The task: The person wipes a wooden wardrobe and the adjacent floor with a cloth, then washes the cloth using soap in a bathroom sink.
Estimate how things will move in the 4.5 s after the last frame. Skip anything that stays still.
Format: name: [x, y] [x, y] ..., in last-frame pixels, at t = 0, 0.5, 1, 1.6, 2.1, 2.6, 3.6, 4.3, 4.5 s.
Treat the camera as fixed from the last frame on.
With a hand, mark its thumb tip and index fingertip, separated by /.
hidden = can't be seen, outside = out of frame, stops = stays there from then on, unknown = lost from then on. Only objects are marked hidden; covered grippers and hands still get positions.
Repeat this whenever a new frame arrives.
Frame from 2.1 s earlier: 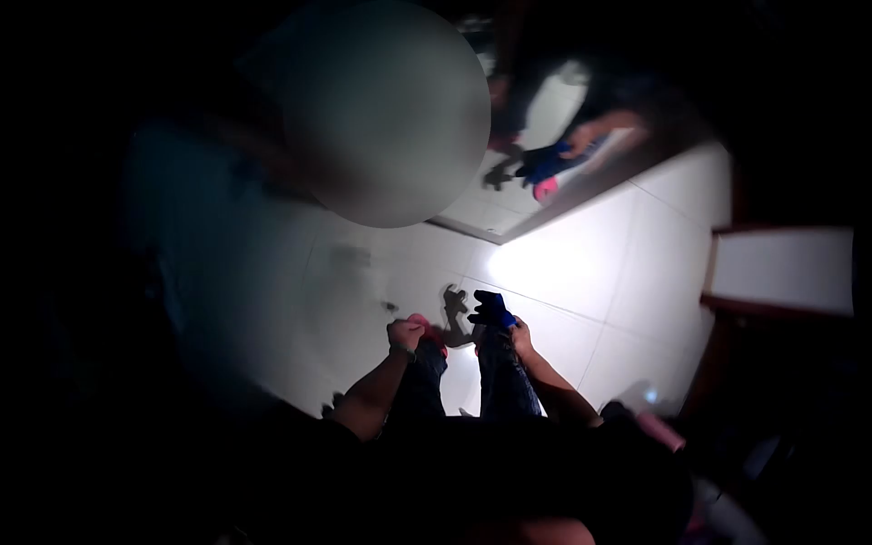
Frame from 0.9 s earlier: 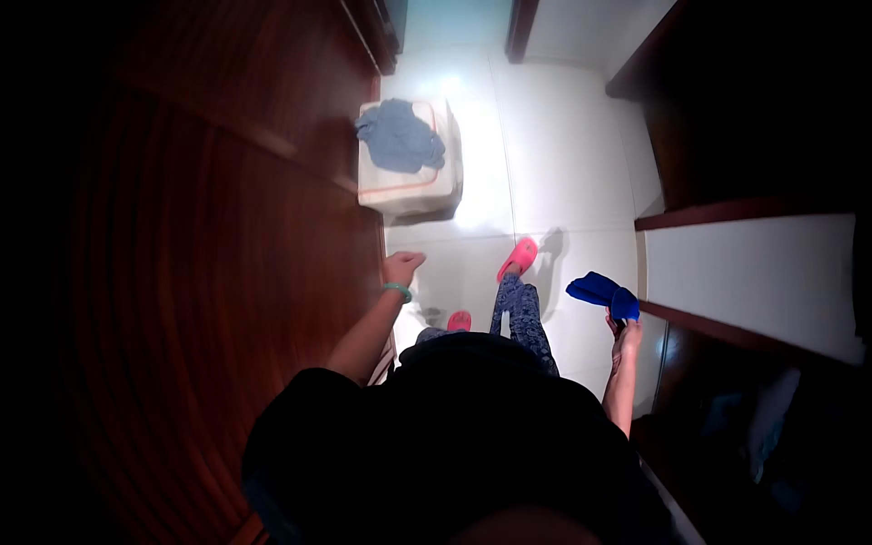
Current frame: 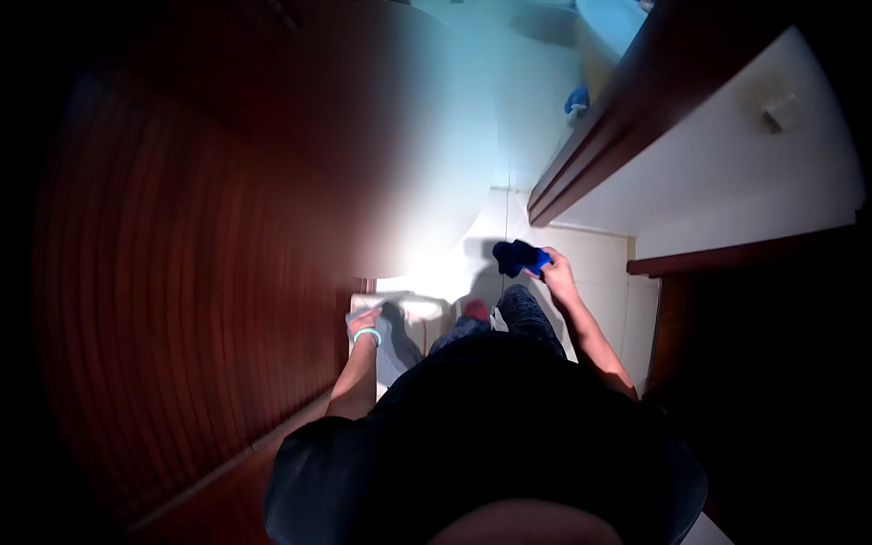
blue cloth: [519, 258] [514, 45] outside [605, 37] [607, 46] [607, 48] [609, 40] [622, 31] [623, 37]
left hand: [376, 312]/[373, 312] [413, 124]/[412, 124] [445, 27]/[442, 29] outside outside outside outside [671, 30]/[683, 29] [682, 45]/[688, 45]
right hand: [533, 255]/[528, 255] [536, 43]/[532, 40] [615, 4]/[617, 2] [586, 39]/[592, 38] [582, 34]/[586, 37] [581, 34]/[584, 38] [578, 28]/[587, 33] [633, 32]/[630, 39] [643, 37]/[638, 43]

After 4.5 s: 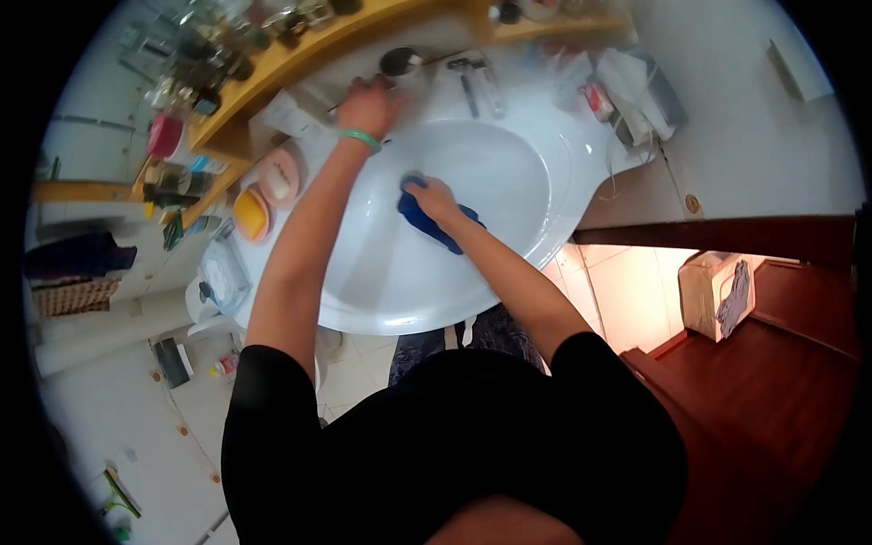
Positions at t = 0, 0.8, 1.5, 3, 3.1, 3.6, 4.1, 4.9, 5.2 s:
blue cloth: [431, 221] [414, 200] [419, 199] [403, 186] [400, 182] [399, 188] [392, 195] [416, 184] [396, 187]
left hand: [404, 95]/[379, 82] [390, 88]/[373, 83] [369, 170]/[374, 176] [380, 203]/[375, 187] [376, 188]/[375, 183] [377, 206]/[371, 186] [373, 177]/[391, 176] [396, 170]/[408, 175] [385, 182]/[399, 187]
right hand: [407, 184]/[414, 188] [390, 156]/[393, 163] [384, 168]/[393, 171] [410, 150]/[410, 153] [404, 152]/[407, 145] [421, 178]/[410, 166] [370, 193]/[377, 180] [401, 156]/[417, 157] [379, 190]/[383, 173]

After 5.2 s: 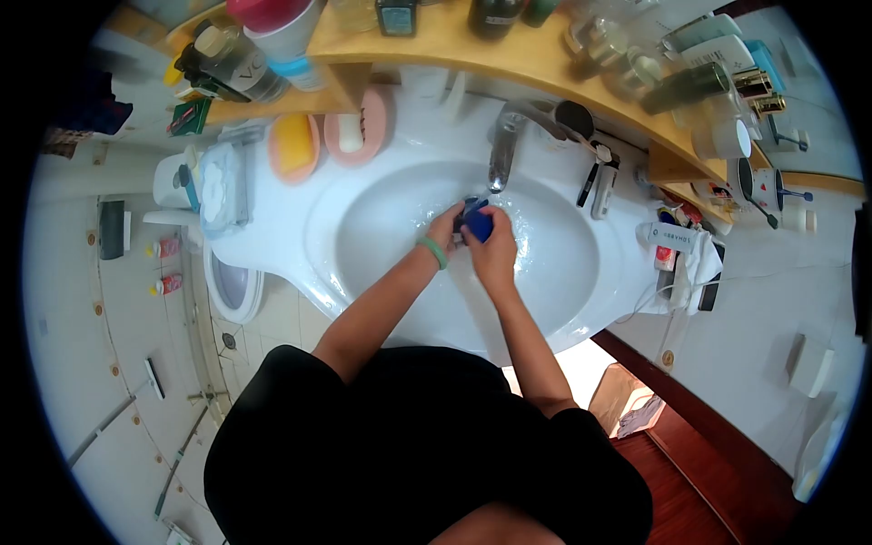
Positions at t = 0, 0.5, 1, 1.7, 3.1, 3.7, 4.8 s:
blue cloth: [476, 221] [489, 236] [472, 237] [466, 227] [477, 220] [480, 211] [477, 228]
left hand: [461, 201]/[465, 208] [477, 200]/[489, 200] [460, 228]/[469, 207] [427, 208]/[419, 202] [431, 188]/[431, 184] [436, 185]/[441, 191] [433, 209]/[428, 203]
right hand: [470, 227]/[485, 213] [492, 283]/[506, 277] [472, 215]/[473, 218] [510, 211]/[511, 207] [502, 240]/[511, 192] [499, 205]/[499, 188] [511, 223]/[510, 221]

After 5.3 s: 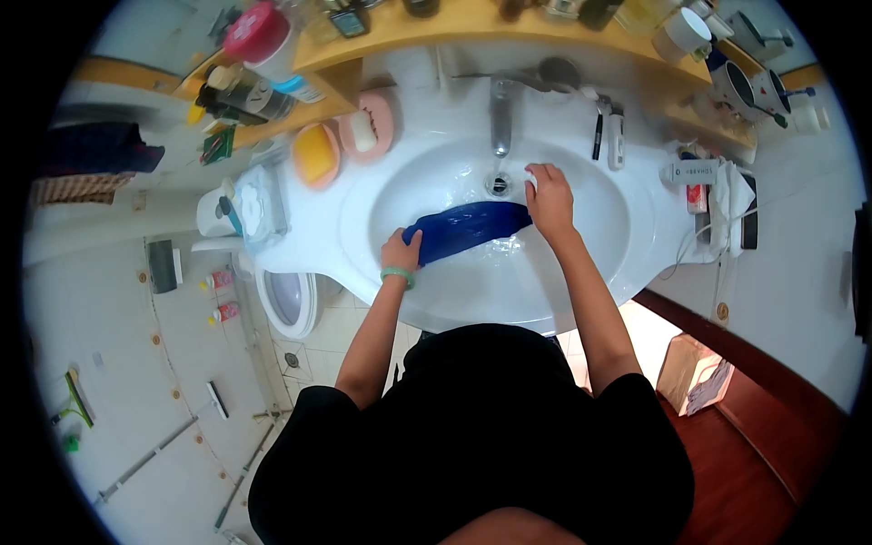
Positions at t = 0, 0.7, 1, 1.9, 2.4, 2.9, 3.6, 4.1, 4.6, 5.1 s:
blue cloth: [467, 229] [439, 252] [439, 252] [439, 252] [464, 233] [479, 236] [477, 262] [483, 256] [473, 239] [472, 241]
yellow soap bar: [313, 153] [311, 146] [316, 136] [495, 251] [532, 249] [529, 243] [497, 251] [520, 228] [519, 252] [518, 248]
left hand: [419, 233]/[410, 234] [324, 152]/[295, 154] [331, 132]/[297, 147] [494, 252]/[495, 236] [451, 234]/[434, 208] [479, 245]/[478, 237] [485, 226]/[499, 235] [484, 228]/[499, 235] [460, 225]/[478, 220] [451, 227]/[465, 219]
right hand: [528, 186]/[530, 172] [535, 134]/[529, 94] [539, 219]/[538, 184] [498, 247]/[481, 239] [532, 236]/[515, 240] [526, 234]/[517, 233] [503, 265]/[512, 224] [517, 247]/[528, 222] [505, 253]/[505, 240] [504, 253]/[503, 239]

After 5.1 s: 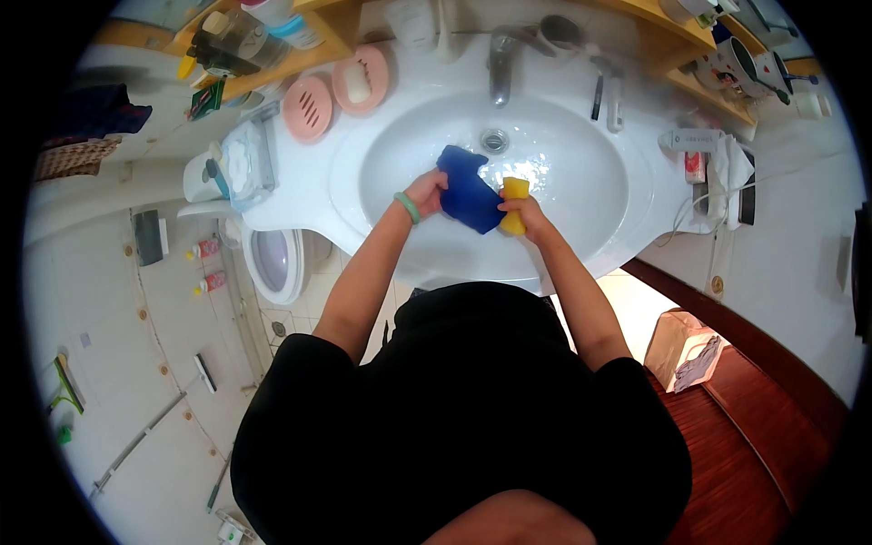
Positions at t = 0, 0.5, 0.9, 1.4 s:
yellow soap bar: [514, 204] [521, 186] [522, 184] [485, 159]
left hand: [446, 180]/[460, 174] [467, 185]/[482, 185] [449, 169]/[481, 171] [466, 185]/[491, 179]
right hand: [500, 208]/[498, 195] [507, 183]/[502, 173] [507, 169]/[513, 175] [465, 168]/[496, 158]

